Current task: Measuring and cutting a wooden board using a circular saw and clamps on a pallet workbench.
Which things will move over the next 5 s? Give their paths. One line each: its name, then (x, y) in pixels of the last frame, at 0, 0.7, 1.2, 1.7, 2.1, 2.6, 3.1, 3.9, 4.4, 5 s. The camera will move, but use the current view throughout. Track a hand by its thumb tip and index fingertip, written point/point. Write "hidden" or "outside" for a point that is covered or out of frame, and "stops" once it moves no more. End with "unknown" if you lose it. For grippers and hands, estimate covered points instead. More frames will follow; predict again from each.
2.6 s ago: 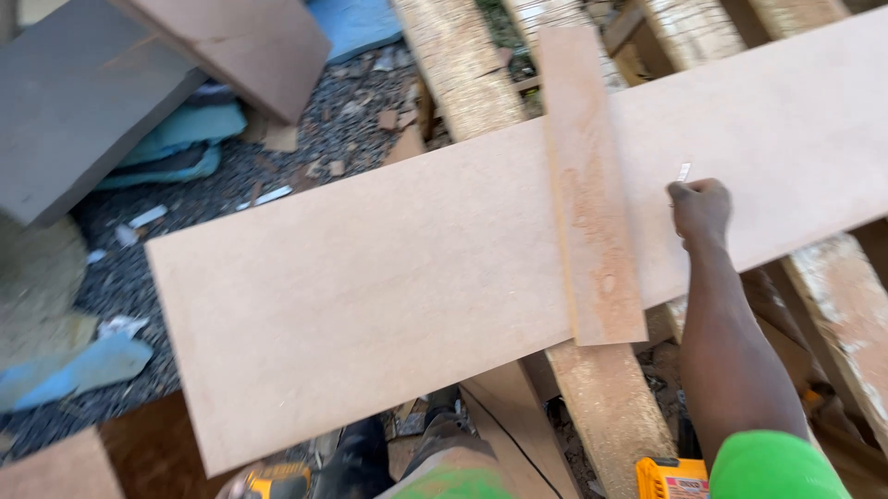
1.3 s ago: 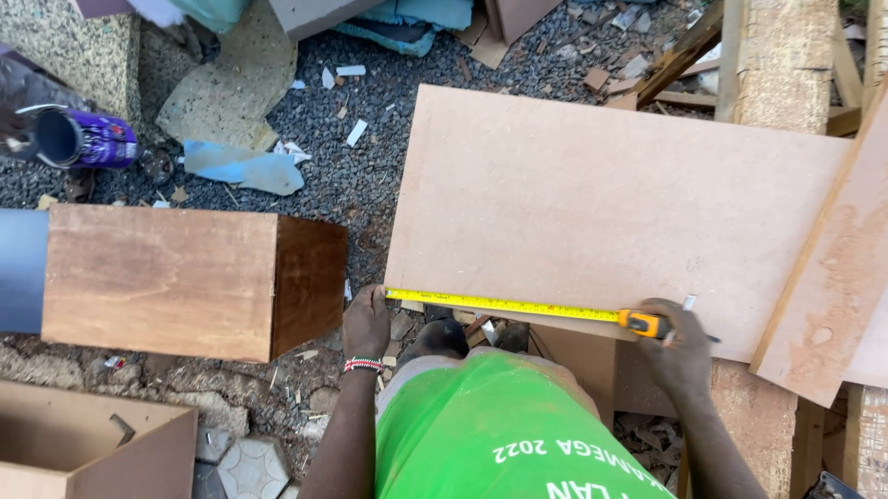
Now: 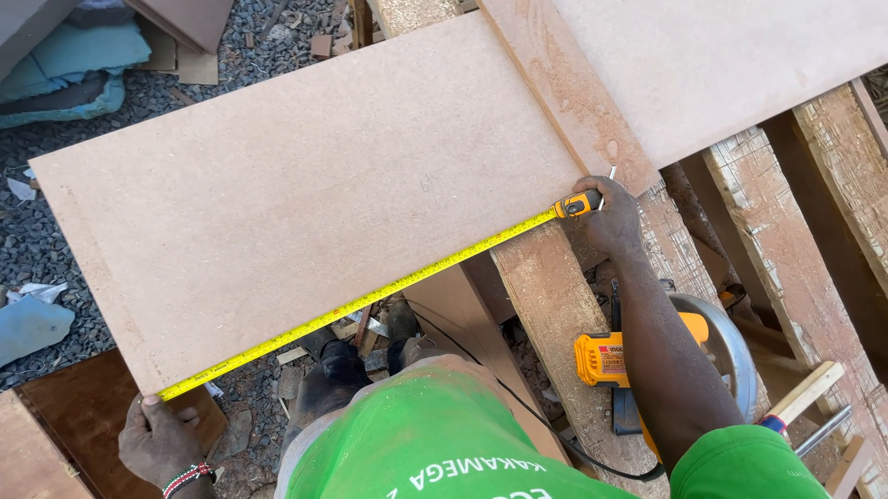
yellow tape measure: (579, 204) (599, 194) (597, 193) (597, 188) (610, 187) (614, 184) stops
short pencil: (608, 186) (626, 170) (626, 164) (626, 153) (577, 164) (565, 185) (557, 197) stops
left hand: (143, 392)/(150, 388) (158, 390)/(121, 403) (564, 272)/(559, 221) (593, 258)/(580, 205) (594, 259)/(583, 210) (591, 259)/(585, 214) (590, 256)/(585, 222) stops
right hand: (590, 212)/(574, 191) (612, 205)/(594, 184) (605, 203)/(593, 173) (594, 189)/(591, 142) (604, 166)/(595, 159) (548, 192)/(545, 190) (543, 204)/(544, 198) stops

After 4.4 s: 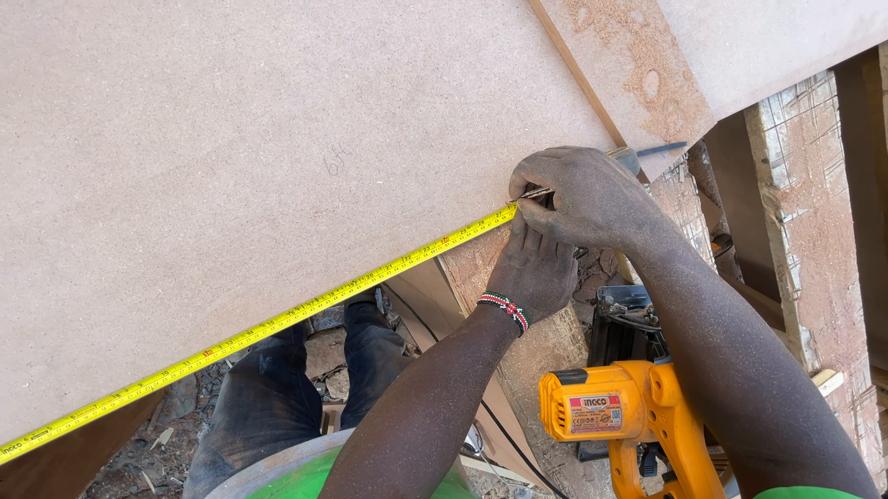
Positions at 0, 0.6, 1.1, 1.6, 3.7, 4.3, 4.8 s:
yellow tape measure: (626, 161) (626, 160) (627, 160) (601, 173) outside outside outside
short pencil: (533, 194) (535, 196) (546, 187) (645, 121) hidden outside outside
left hand: (575, 261)/(573, 218) (575, 261)/(571, 221) (573, 255)/(573, 208) (571, 276)/(572, 192) outside outside outside
right hand: (511, 204)/(515, 194) (513, 206)/(517, 196) (524, 191)/(518, 185) (570, 188)/(605, 138) unknown

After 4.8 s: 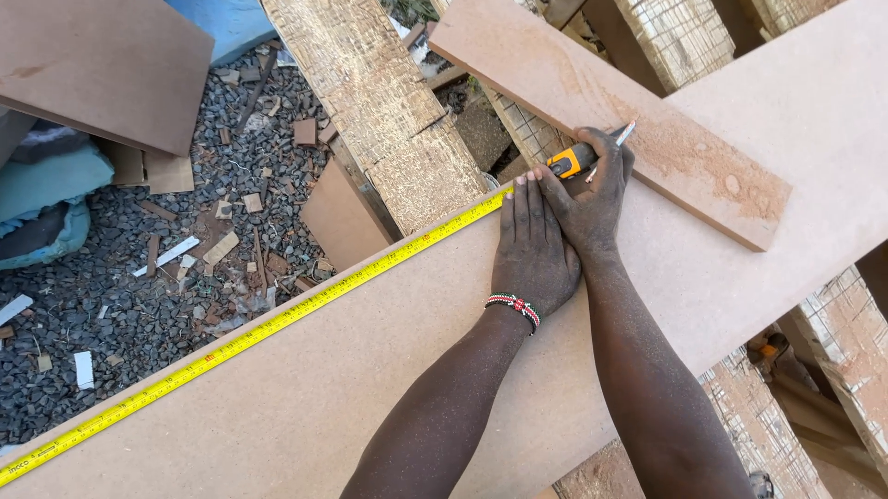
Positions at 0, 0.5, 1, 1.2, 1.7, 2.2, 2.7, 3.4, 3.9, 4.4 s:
yellow tape measure: (570, 162) (574, 155) (567, 156) (566, 156) (566, 155) (567, 156) (568, 155) (568, 173) (515, 295) (345, 439)
short pencil: (613, 148) (522, 177) (505, 187) (504, 188) (503, 188) (505, 189) (507, 189) (564, 161) hidden hidden
left hand: (570, 244)/(549, 189) (571, 258)/(553, 209) (559, 247)/(552, 228) (558, 247)/(550, 226) (563, 249)/(550, 217) (565, 253)/(548, 210) (571, 255)/(550, 202) (569, 246)/(553, 191) (455, 454)/(457, 420) (378, 441)/(306, 379)
right hand: (534, 166)/(584, 128) (510, 166)/(489, 166) (485, 189)/(477, 185) (486, 190)/(478, 186) (483, 190)/(473, 184) (487, 195)/(479, 197) (486, 191)/(479, 191) (549, 185)/(555, 162) (498, 291)/(507, 281) (354, 403)/(384, 369)

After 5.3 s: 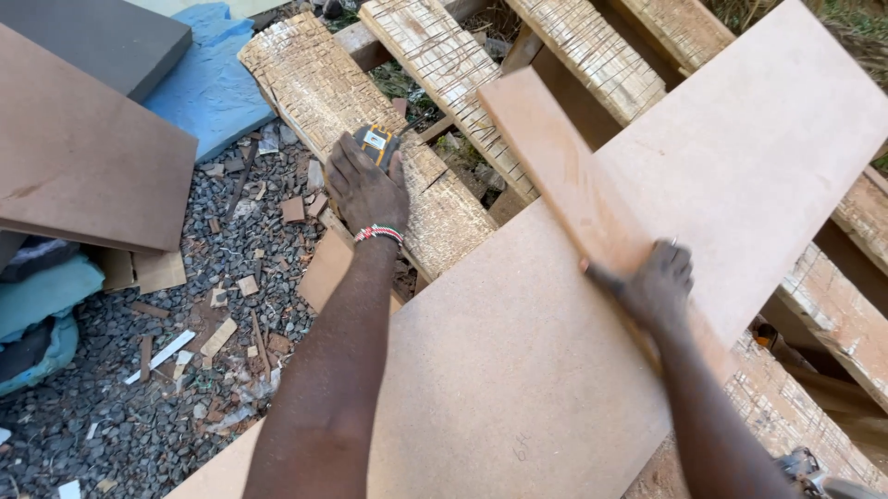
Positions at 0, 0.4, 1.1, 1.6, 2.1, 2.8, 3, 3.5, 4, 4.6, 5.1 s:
yellow tape measure: (375, 146) (334, 90) (335, 109) (335, 109) (335, 109) hidden hidden hidden hidden hidden hidden
short pencil: (673, 243) (651, 298) (658, 305) (577, 419) (542, 441) (541, 434) (545, 427) (540, 434) stops
narrow wooden strip: (599, 225) (571, 277) (596, 293) (506, 432) (453, 460) (442, 448) (447, 444) (446, 445) (444, 440) (428, 441) (426, 431)
long wide wooden board: (569, 305) (569, 305) (561, 375) (502, 480) outside stops
left hand: (393, 155)/(341, 136) (353, 107)/(303, 79) (421, 312)/(386, 329) (287, 448)/(265, 465) (329, 424)/(287, 384) (391, 414)/(327, 352) (397, 409)/(327, 352) (402, 400)/(340, 340) (402, 399)/(337, 343) (403, 394)/(340, 341) (406, 413)/(338, 354)
right hand: (580, 263)/(651, 251) (555, 333)/(629, 298) (565, 344)/(633, 297) (487, 488)/(549, 395) outside/(522, 410) outside/(518, 410) (461, 497)/(523, 404) (452, 497)/(521, 414) (454, 493)/(521, 413) (456, 495)/(521, 421) outside/(520, 414)

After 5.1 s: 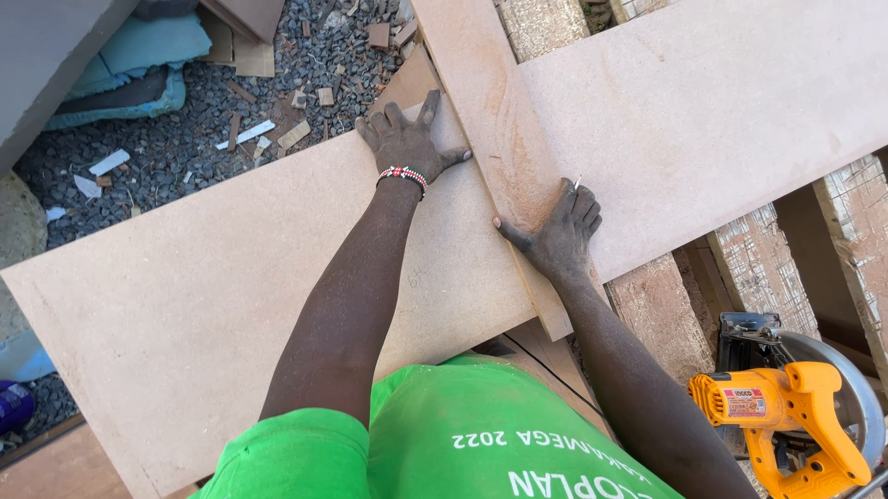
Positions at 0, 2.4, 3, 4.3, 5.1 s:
red bar clamp: hidden hidden (711, 438) (713, 432) (729, 436)
left hand: (473, 156)/(432, 93) (565, 200)/(561, 185) (690, 358)/(692, 339) (673, 261)/(650, 295) (691, 261)/(659, 312)

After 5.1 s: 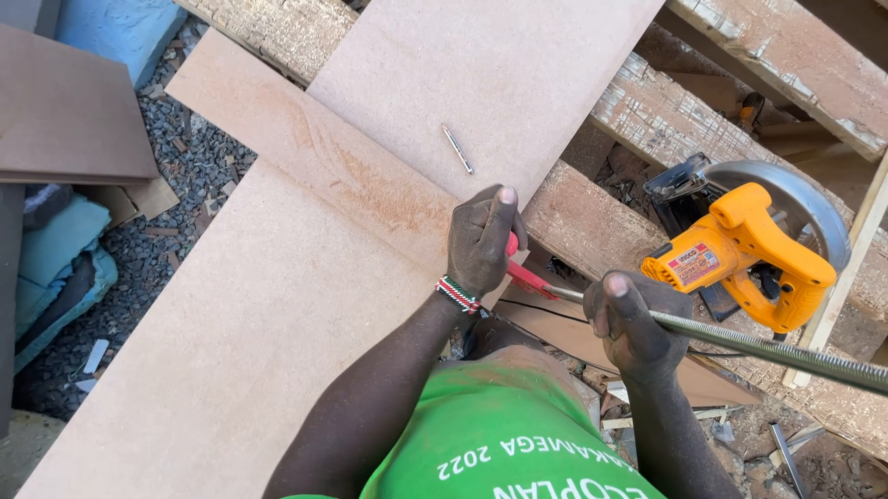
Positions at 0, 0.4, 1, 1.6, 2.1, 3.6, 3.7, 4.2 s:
red bar clamp: (659, 319) (633, 313) (632, 309) (649, 326) (647, 348) (649, 297) stops
orange circular saw: (745, 245) (745, 245) (745, 245) (745, 245) (745, 245) (574, 435) (549, 426) (509, 423)
left hand: (512, 187)/(527, 244) (510, 204)/(520, 249) (526, 275)/(516, 258) (536, 261)/(512, 257) (507, 297)/(504, 277) (215, 306)/(186, 302) (210, 304)/(184, 299) (210, 307)/(178, 300)
right hand: (610, 278)/(610, 333) (614, 285)/(615, 330) (620, 279)/(630, 328) (630, 277)/(625, 322) (614, 281)/(613, 313) (619, 492)/(619, 471) (586, 485)/(583, 454) (530, 480)/(526, 450)

